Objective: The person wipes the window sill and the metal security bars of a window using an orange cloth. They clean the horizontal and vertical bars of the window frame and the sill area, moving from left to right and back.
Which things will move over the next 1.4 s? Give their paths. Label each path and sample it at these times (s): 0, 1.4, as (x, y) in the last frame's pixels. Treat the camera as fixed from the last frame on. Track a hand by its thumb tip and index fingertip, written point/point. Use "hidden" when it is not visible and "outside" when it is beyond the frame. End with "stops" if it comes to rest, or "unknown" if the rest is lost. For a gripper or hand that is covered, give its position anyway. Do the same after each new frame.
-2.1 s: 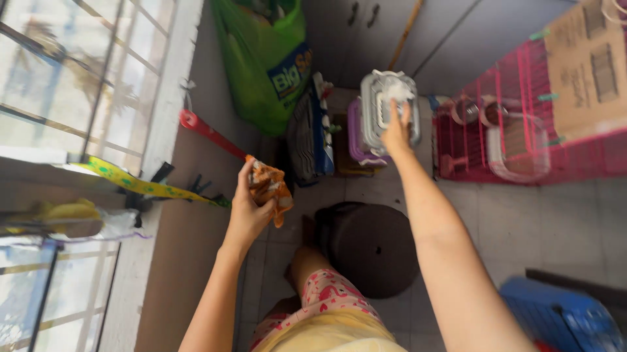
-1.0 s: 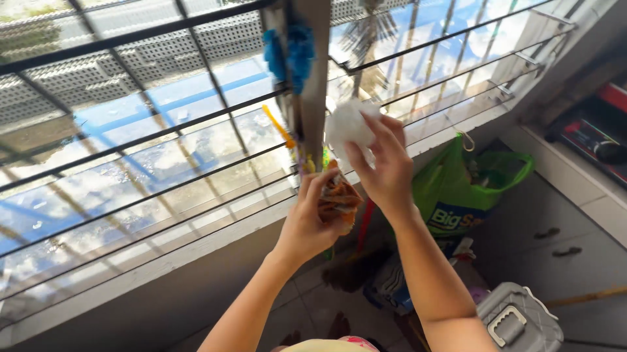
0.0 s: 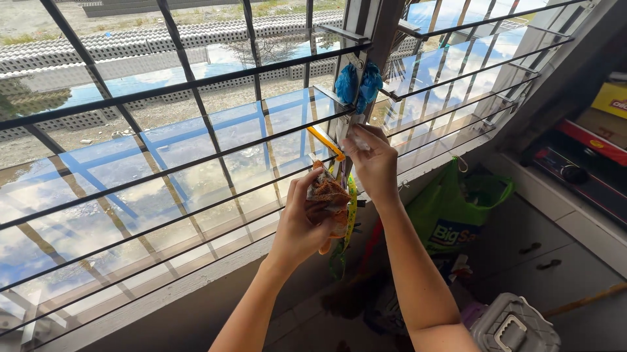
orange patterned cloth: (328, 207) (318, 216)
left hand: (328, 216)/(323, 169) (319, 227)/(314, 179)

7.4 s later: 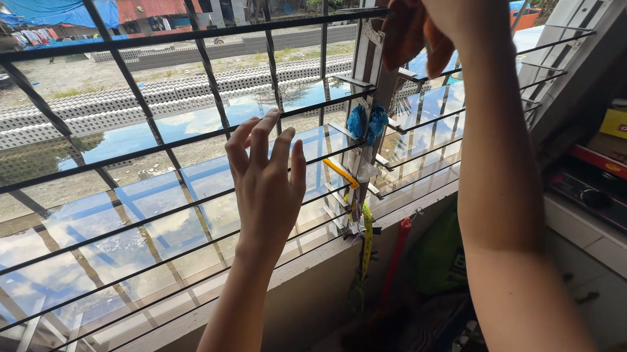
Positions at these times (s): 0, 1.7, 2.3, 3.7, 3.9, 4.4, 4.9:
orange patterned cloth: hidden (404, 43) (451, 120) (284, 311) (267, 351) outside outside
left hand: (299, 147)/(289, 134) (298, 143)/(290, 136) (299, 155)/(293, 148) (191, 315)/(182, 302) outside/(151, 346) outside outside

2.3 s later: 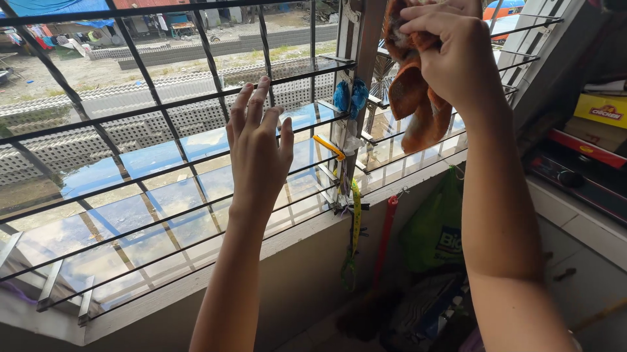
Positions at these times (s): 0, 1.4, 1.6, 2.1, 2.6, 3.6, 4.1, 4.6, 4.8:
orange patterned cloth: (416, 88) (276, 262) (262, 299) outside outside (209, 350) (249, 292) (155, 258) (122, 247)
left hand: (287, 123)/(282, 117) (194, 264)/(186, 254) (168, 308)/(159, 295) outside outside outside/(200, 333) (175, 329)/(170, 317) (147, 331)/(136, 310) (145, 332)/(136, 311)
right hand: (416, 37)/(407, 33) (282, 235)/(270, 222) (265, 271)/(250, 260) outside/(223, 344) outside (256, 338)/(250, 320) (266, 293)/(257, 280) (156, 245)/(152, 240) (104, 240)/(105, 240)

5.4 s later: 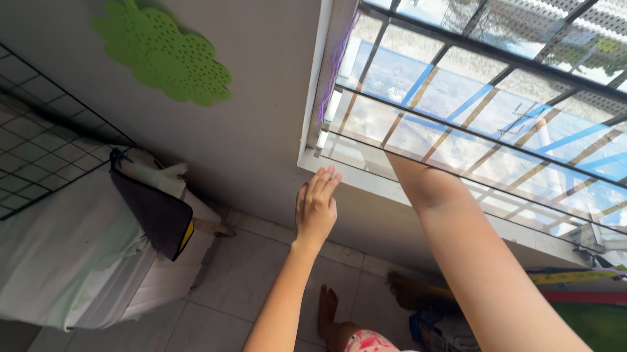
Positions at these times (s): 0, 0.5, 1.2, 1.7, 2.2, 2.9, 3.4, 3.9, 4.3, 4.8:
left hand: (328, 195)/(338, 175) (327, 195)/(338, 176) (328, 196)/(338, 178) (330, 198)/(340, 179) (331, 198)/(341, 179) (331, 200)/(338, 182) (372, 208)/(371, 195) (400, 216)/(404, 204) (401, 223)/(406, 210) (403, 221)/(408, 208)
right hand: (364, 79)/(359, 76) (415, 83)/(409, 79) (413, 94)/(405, 91) (467, 111)/(457, 107) (481, 116)/(469, 112) (496, 125)/(485, 120) (564, 141)/(548, 134) (564, 149)/(549, 141) (596, 148)/(582, 138) (535, 139)/(521, 131)

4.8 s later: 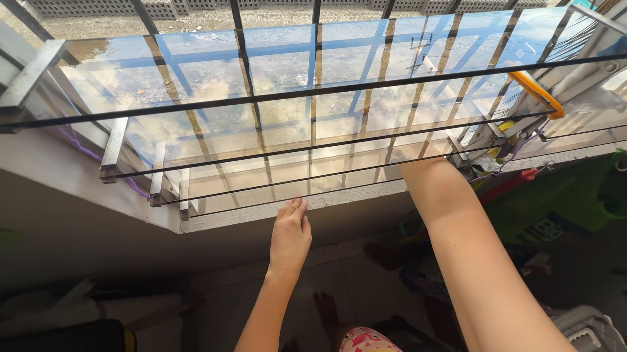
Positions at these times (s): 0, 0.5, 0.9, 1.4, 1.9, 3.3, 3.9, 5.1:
orange patterned cloth: hidden (301, 116) (387, 130) (393, 237) (247, 265) (298, 180) (370, 205) (482, 181)
left hand: (304, 215)/(304, 200) (304, 213)/(305, 198) (302, 212)/(305, 196) (292, 232)/(292, 209) (224, 262)/(213, 247) (217, 243)/(222, 236) (259, 240)/(254, 220) (260, 237)/(262, 210)
right hand: (371, 89)/(361, 85) (331, 103)/(322, 98) (423, 129)/(415, 118) (411, 241)/(404, 219) (277, 266)/(259, 249) (257, 174)/(253, 179) (371, 213)/(365, 215) (456, 172)/(456, 170)

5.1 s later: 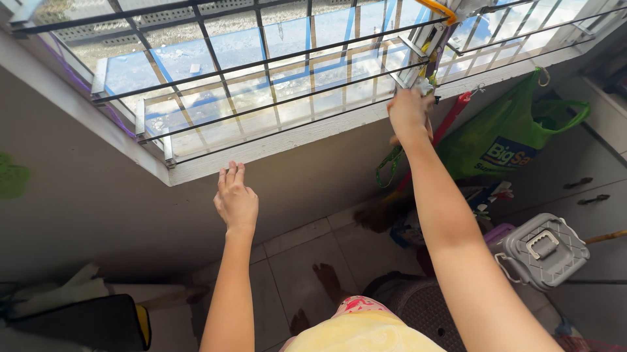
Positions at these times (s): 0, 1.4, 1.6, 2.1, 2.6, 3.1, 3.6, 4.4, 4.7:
orange patterned cloth: (416, 110) (432, 347) outside outside outside (350, 303) (70, 21) outside (451, 47)
left hand: (242, 187)/(240, 165) (394, 306)/(397, 290) outside/(436, 349) outside outside (289, 269)/(291, 250) (149, 175)/(150, 160) (212, 135)/(215, 121) (242, 143)/(246, 129)
right hand: (395, 108)/(395, 107) (446, 340)/(439, 315) outside outside outside (360, 294)/(362, 257) (20, 47)/outside (406, 4)/outside (449, 50)/(453, 30)

